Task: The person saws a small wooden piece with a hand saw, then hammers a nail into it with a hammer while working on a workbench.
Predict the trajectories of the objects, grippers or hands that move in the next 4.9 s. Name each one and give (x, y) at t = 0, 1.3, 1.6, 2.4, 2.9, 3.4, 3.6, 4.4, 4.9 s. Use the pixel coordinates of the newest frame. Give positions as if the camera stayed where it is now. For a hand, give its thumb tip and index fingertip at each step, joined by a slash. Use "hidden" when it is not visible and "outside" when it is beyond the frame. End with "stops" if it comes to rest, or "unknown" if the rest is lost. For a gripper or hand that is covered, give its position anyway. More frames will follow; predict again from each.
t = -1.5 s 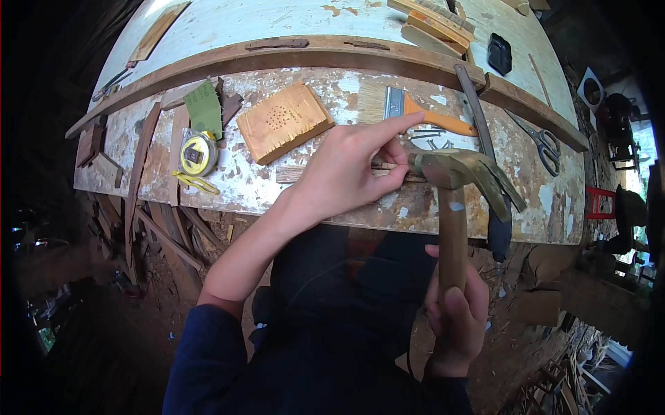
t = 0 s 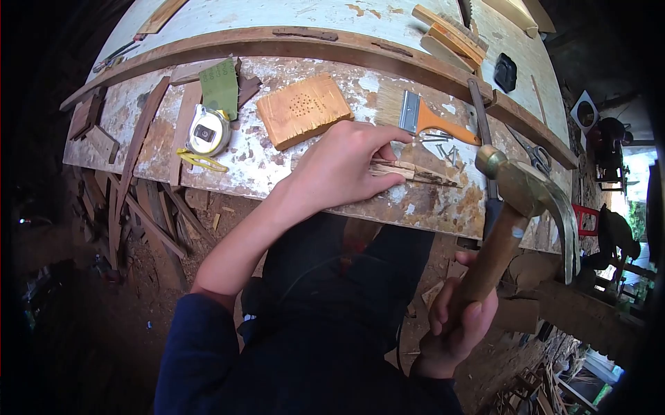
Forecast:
claw hammer with wooden handle: (506, 233) (439, 214) (439, 212) (443, 211) (499, 216) (463, 206) (525, 196) (470, 191) (474, 192)
small tapered light wood strip: (390, 169) (409, 175) (407, 173) (391, 168) (392, 168) (390, 170) stops
left hand: (397, 179)/(409, 143) (418, 168)/(424, 164) (417, 163)/(424, 159) (423, 170)/(427, 146) (401, 182)/(396, 159) (398, 182)/(392, 162) (401, 180)/(393, 161) (424, 155)/(420, 147) (434, 153)/(453, 145)
right hand: (484, 303)/(455, 249) (437, 242)/(424, 219) (437, 241)/(423, 218) (439, 240)/(424, 219) (498, 281)/(459, 234) (482, 244)/(452, 227) (536, 263)/(495, 223) (465, 219)/(453, 198) unknown

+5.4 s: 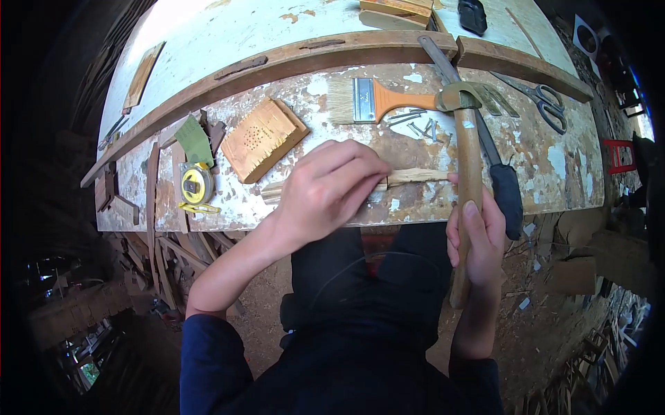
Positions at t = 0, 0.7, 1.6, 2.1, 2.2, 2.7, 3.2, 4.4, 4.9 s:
claw hammer with wooden handle: (469, 166) (469, 165) (470, 182) (456, 251) (435, 249) (463, 253) (447, 258) (454, 253) (504, 257)
small tapered light wood strip: (389, 179) (396, 187) (402, 186) (370, 186) (369, 185) (371, 184) (371, 181) stops
small metal nail: (388, 174) (392, 188) (396, 195) (388, 191) (388, 191) (387, 191) (375, 188) stops
left hand: (373, 174)/(384, 164) (383, 192)/(385, 184) (385, 197)/(389, 190) (383, 192)/(391, 165) (383, 191)/(391, 163) (386, 200)/(398, 152) (370, 201)/(376, 132) (370, 197)/(375, 132) (370, 197)/(369, 113)
right hand: (467, 199)/(451, 174) (466, 198)/(451, 174) (464, 220)/(450, 193) (444, 321)/(434, 270) (429, 304)/(425, 267) (442, 334)/(433, 277) (428, 335)/(427, 272) (444, 330)/(437, 274) (469, 348)/(448, 273)

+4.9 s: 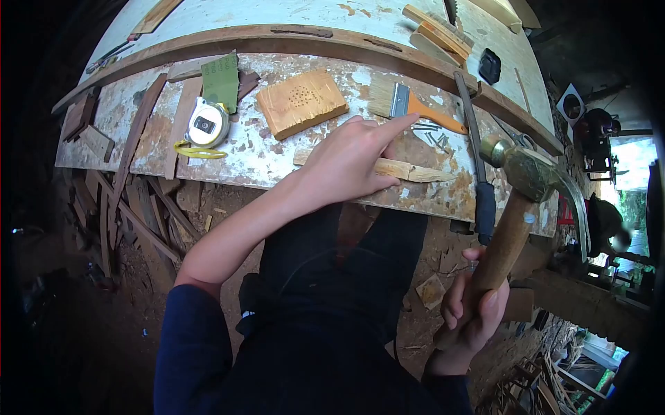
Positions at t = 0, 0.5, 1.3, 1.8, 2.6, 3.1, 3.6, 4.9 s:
claw hammer with wooden handle: (510, 230) (458, 213) (465, 212) (464, 156) (459, 146) (460, 147) (508, 178) (448, 178)
small tapered light wood strip: (387, 168) (386, 168) (385, 167) (405, 176) (400, 176) (399, 177) (399, 171) (376, 167)
left hand: (390, 181)/(418, 113) (390, 182)/(417, 100) (393, 186)/(418, 120) (409, 191)/(415, 171) (409, 188)/(408, 171) (408, 189)/(406, 171) (406, 186)/(409, 162) (384, 179)/(385, 155)
right hand: (496, 289)/(458, 248) (484, 247)/(448, 231) (472, 243)/(446, 225) (454, 178)/(452, 158) (453, 168)/(448, 158) (452, 164)/(450, 155) (493, 206)/(500, 181) (450, 189)/(456, 175)

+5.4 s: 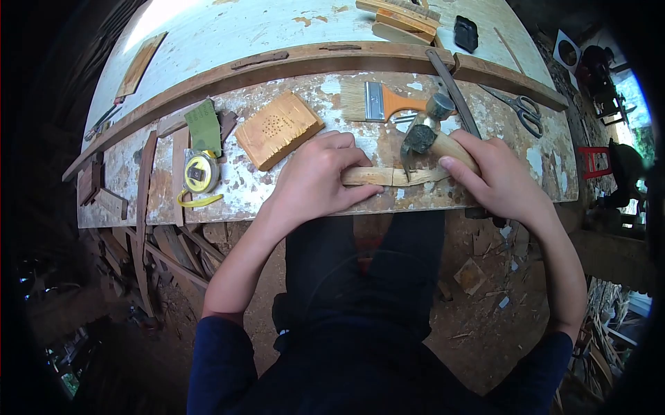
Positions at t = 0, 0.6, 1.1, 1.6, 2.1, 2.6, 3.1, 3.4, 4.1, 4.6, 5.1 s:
claw hammer with wooden handle: (449, 150) (592, 239) (585, 183) (571, 229) (569, 255) (579, 246) (608, 153) (557, 78) (516, 85) (517, 70) (517, 70)
small tapered light wood strip: (369, 176) (378, 176) (374, 175) (377, 197) (379, 184) (379, 184) (379, 184) (379, 184) (369, 187) (392, 190) (399, 193)
hand saw with black wrapped handle: (468, 120) (468, 120) (468, 120) (468, 120) (468, 120) (468, 120) (468, 120) (468, 120) (468, 120) (489, 141) (438, 189)
left hand: (373, 188)/(362, 167) (378, 151)/(361, 147) (377, 184)/(360, 164) (369, 206)/(360, 192) (367, 166)/(367, 159) (363, 160)/(362, 155) (364, 154)/(359, 149) (380, 157)/(365, 145) (362, 194)/(345, 174) (384, 202)/(370, 183) (396, 206)/(379, 189)
right hand: (445, 164)/(451, 155) (612, 243)/(601, 177) (605, 195)/(588, 129) (625, 271)/(629, 224) (619, 271)/(620, 248) (620, 274)/(622, 256) (608, 130)/(612, 126) (546, 89)/(554, 87) (522, 123)/(536, 119) (493, 180)/(499, 176) (441, 253)/(434, 238)

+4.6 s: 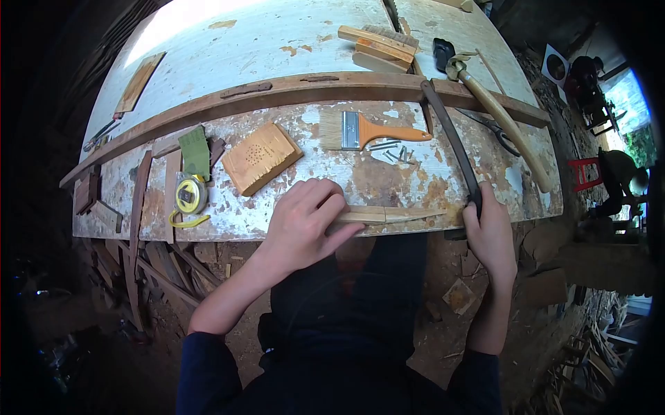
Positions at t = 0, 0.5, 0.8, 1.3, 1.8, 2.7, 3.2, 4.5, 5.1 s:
small tapered light wood strip: (366, 215) (373, 218) (374, 219) (378, 219) (382, 220) (389, 232) (390, 237) (381, 216) (384, 224)
hand saw with black wrapped handle: (463, 164) (413, 212) (403, 218) (412, 222) (409, 231) (412, 217) (408, 221) (400, 231) (402, 238)
left hand: (356, 226)/(342, 209) (368, 229)/(351, 214) (363, 230)/(351, 214) (366, 227)/(353, 212) (370, 232)/(360, 212) (381, 242)/(371, 225) (382, 249)/(375, 230) (377, 224)/(373, 206) (377, 233)/(372, 218)
right hand: (468, 202)/(474, 197) (417, 274)/(409, 260) (406, 284)/(401, 268) (413, 285)/(406, 270) (408, 288)/(402, 276) (410, 284)/(408, 271) (405, 283)/(406, 270) (399, 281)/(407, 270) (398, 286)/(407, 271)

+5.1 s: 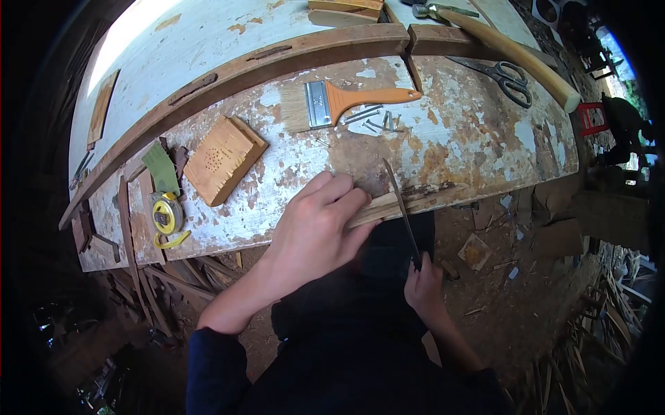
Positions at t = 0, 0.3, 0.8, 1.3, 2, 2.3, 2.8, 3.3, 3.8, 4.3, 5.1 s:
small tapered light wood strip: (376, 209) (376, 208) (377, 209) (380, 213) (388, 229) (383, 232) (387, 216) (387, 215) (385, 210) (381, 219) (365, 240)
hand saw with black wrapped handle: (403, 213) (404, 213) (399, 209) (392, 184) (404, 207) (384, 208) (403, 185) (400, 182) (396, 175) (457, 118) (458, 127)
left hand: (367, 224)/(357, 209) (366, 224)/(357, 208) (365, 224)/(356, 205) (364, 233)/(360, 211) (373, 250)/(373, 233) (367, 249)/(365, 229) (369, 233)/(367, 215) (371, 233)/(367, 214) (374, 225)/(364, 208) (359, 241)/(356, 221) (364, 256)/(330, 236)
right hand: (404, 266)/(412, 249) (404, 261)/(409, 248) (404, 262)/(411, 249) (401, 257)/(404, 247) (399, 265)/(404, 256) (398, 267)/(402, 260) (399, 257)/(406, 241) (398, 253)/(396, 248) (410, 259)/(411, 255) (486, 175)/(495, 161) (392, 225)/(405, 237)

